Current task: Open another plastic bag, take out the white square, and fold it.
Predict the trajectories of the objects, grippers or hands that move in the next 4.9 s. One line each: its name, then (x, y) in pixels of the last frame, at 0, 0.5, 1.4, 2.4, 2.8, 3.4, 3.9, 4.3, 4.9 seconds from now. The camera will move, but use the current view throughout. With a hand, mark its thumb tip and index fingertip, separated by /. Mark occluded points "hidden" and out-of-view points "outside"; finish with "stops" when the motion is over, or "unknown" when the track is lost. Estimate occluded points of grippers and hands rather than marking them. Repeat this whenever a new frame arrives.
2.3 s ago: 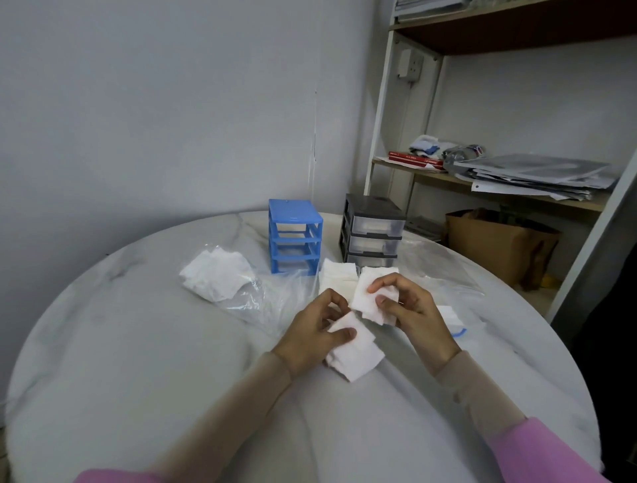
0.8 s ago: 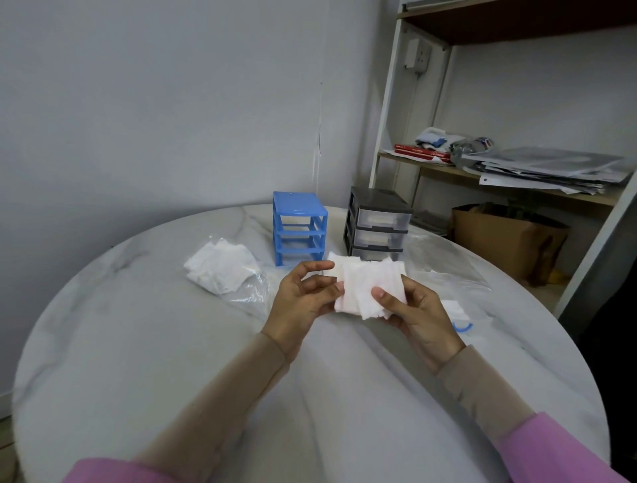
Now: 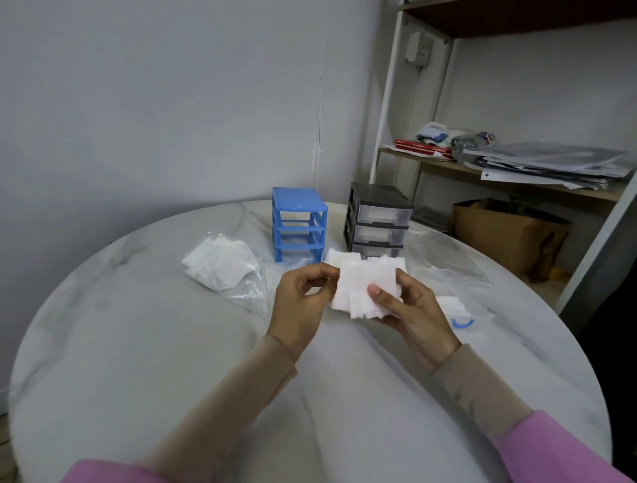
left hand: (335, 282)/(347, 272) (350, 288)/(364, 274) (339, 278)/(335, 262) (345, 277)/(342, 271) (322, 268)/(309, 265) (345, 276)/(356, 272) (357, 286)/(365, 275) (344, 279)/(352, 271) (326, 280)/(324, 260)
right hand: (368, 285)/(367, 270) (355, 297)/(358, 283) (383, 287)/(378, 281) (363, 292)/(366, 290) (382, 276)/(378, 275) (366, 283)/(360, 286) (368, 284)/(364, 284) (365, 287)/(377, 294) (375, 277)/(384, 296)

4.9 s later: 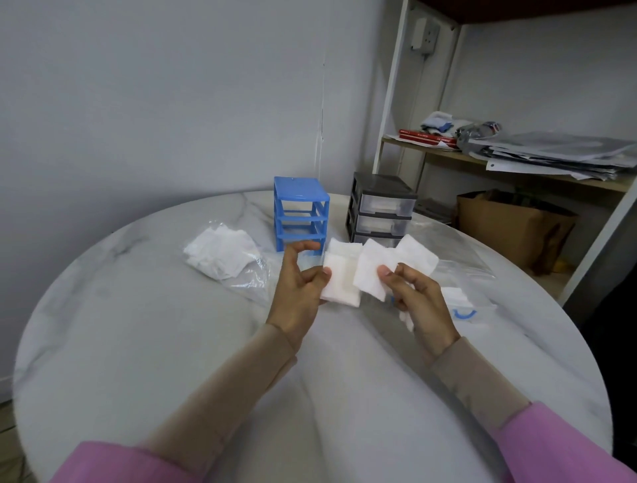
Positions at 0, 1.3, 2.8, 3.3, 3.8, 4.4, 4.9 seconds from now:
stack of white cotton squares: (370, 273) (357, 281) (359, 287) (355, 279) (356, 280) (357, 283) (355, 287)
left hand: (328, 269)/(325, 249) (345, 274)/(338, 248) (345, 272)/(341, 252) (335, 265)/(332, 245) (336, 268)/(335, 254) (342, 263)/(357, 263) (348, 270)/(355, 266)
right hand: (377, 267)/(386, 286) (373, 277)/(369, 283) (350, 291)/(358, 279) (379, 272)/(380, 255) (371, 276)/(381, 286) (362, 282)/(375, 289) (381, 297)/(381, 270)

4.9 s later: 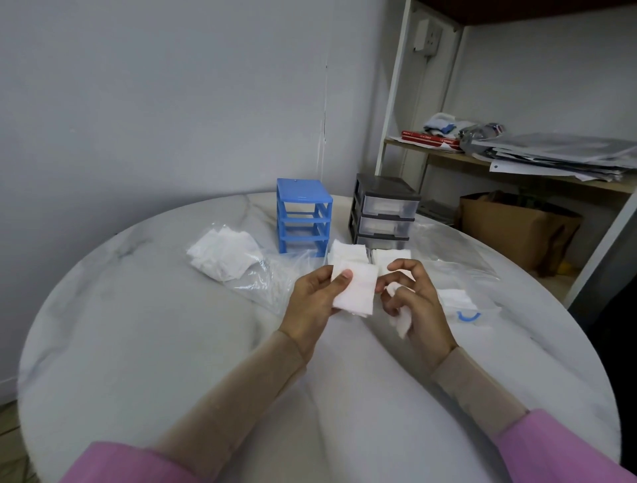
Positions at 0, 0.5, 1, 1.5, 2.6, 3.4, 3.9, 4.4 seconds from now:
stack of white cotton squares: (358, 289) (367, 285) (362, 292) (364, 294) (461, 281) (456, 295) stops
left hand: (351, 272)/(359, 268) (349, 278)/(354, 271) (352, 277)/(365, 275) (358, 268)/(369, 270) (429, 273)/(432, 241) (462, 304)/(452, 271) (467, 292)/(454, 258) (330, 261)/(351, 243)
right hand: (384, 299)/(384, 271) (378, 277)/(389, 254) (360, 292)/(370, 282) (359, 293)/(379, 272) (469, 265)/(455, 264) (462, 295)/(451, 273) (461, 293)/(452, 261) (370, 295)/(351, 284)

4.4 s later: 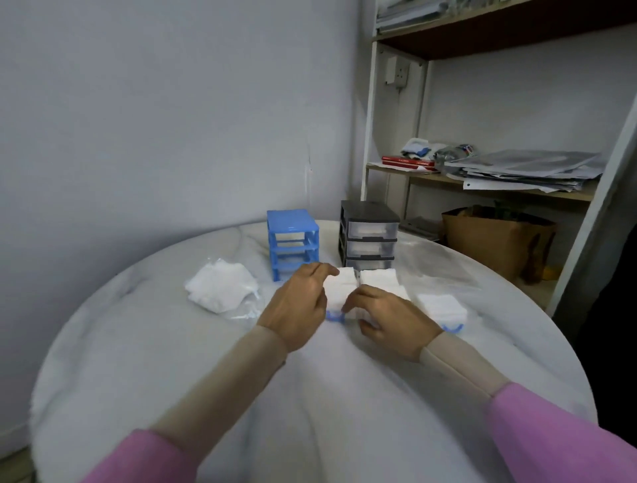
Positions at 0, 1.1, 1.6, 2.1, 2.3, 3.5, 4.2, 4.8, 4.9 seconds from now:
clear plastic zip bag: (237, 299) (262, 313) (267, 307) (276, 305) (279, 308) (260, 294) (238, 266) (285, 250) (294, 246)
loose bunch of white cotton squares: (221, 285) (239, 299) (243, 295) (257, 294) (259, 299) (274, 290) (321, 300) (283, 355) (283, 355)
left hand: (318, 286)/(337, 267) (217, 287)/(218, 277) (227, 271)/(223, 272) (238, 289)/(237, 250) (244, 285)/(238, 254) (216, 262)/(223, 249) (178, 274)/(183, 258) (237, 265)/(227, 239) (248, 263)/(237, 233)
right hand: (358, 315)/(340, 306) (275, 324)/(267, 306) (265, 321)/(262, 286) (266, 319)/(253, 287) (272, 321)/(259, 279) (267, 304)/(275, 294) (324, 307)/(315, 297) (314, 317)/(312, 292) (334, 281)/(351, 258)

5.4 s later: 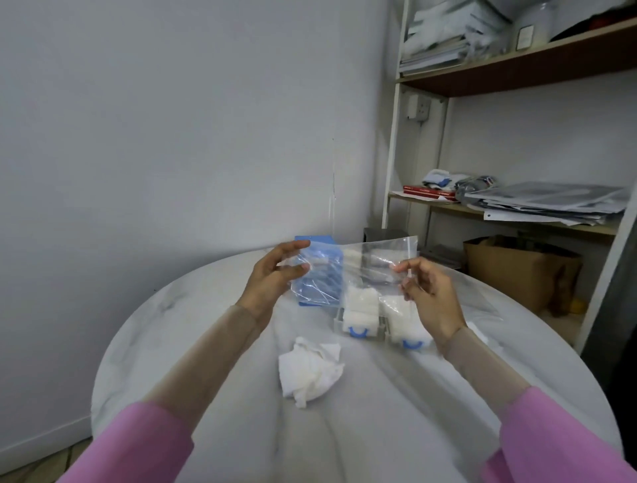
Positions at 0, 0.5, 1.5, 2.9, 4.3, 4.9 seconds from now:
clear plastic zip bag: (353, 270) (399, 270) (450, 288) stops
few white cotton squares: hidden hidden hidden (341, 337) (360, 323) (365, 321)
left hand: (307, 268)/(310, 245) (337, 291)/(347, 260) (346, 327)/(357, 317) (343, 305)/(341, 304) (338, 301)/(334, 293) (360, 301)/(366, 308)
right hand: (404, 281)/(397, 270) (457, 278)/(442, 248) (467, 305)/(470, 294) (372, 323)/(366, 319) (370, 321)/(382, 309) (380, 314)/(390, 310)

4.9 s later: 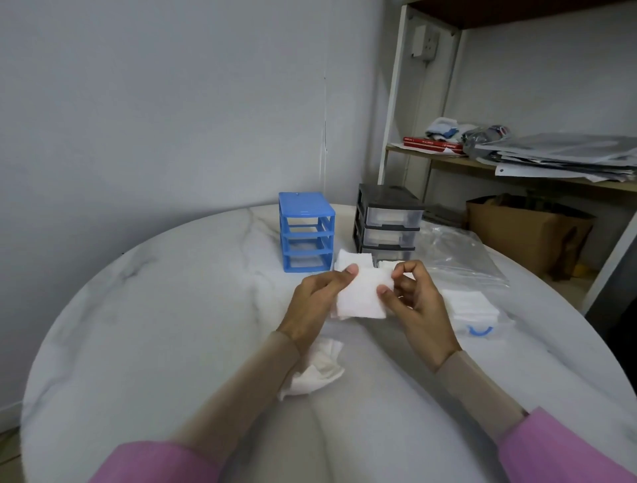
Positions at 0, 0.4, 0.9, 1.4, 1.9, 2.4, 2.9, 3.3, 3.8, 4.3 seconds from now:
stack of white cotton squares: (470, 305) (470, 305) (477, 326) (469, 327) stops
few white cotton squares: (360, 293) (356, 293) (352, 285) (354, 279) (351, 277) (354, 286) (356, 288) (356, 287) (363, 281) (357, 275)
clear drawer with blue handle: (398, 274) (402, 293) (391, 306) (384, 318) stops
clear drawer with blue handle: (474, 319) (474, 319) (479, 343) (473, 343) stops
left hand: (355, 270)/(361, 278) (351, 285)/(351, 280) (350, 277)/(349, 273) (348, 266)/(352, 263) (329, 261)/(338, 265) (335, 270)/(348, 272) (337, 266)/(351, 273) (351, 275)/(353, 275) (337, 278)/(343, 256) (347, 272)/(347, 263)
right hand: (377, 284)/(391, 280) (415, 293)/(419, 278) (386, 304)/(399, 292) (361, 278)/(377, 258) (374, 274)/(390, 263) (373, 275)/(377, 275) (376, 276)/(383, 273) (376, 279)/(385, 274) (394, 276)/(401, 272) (379, 274)/(394, 236)

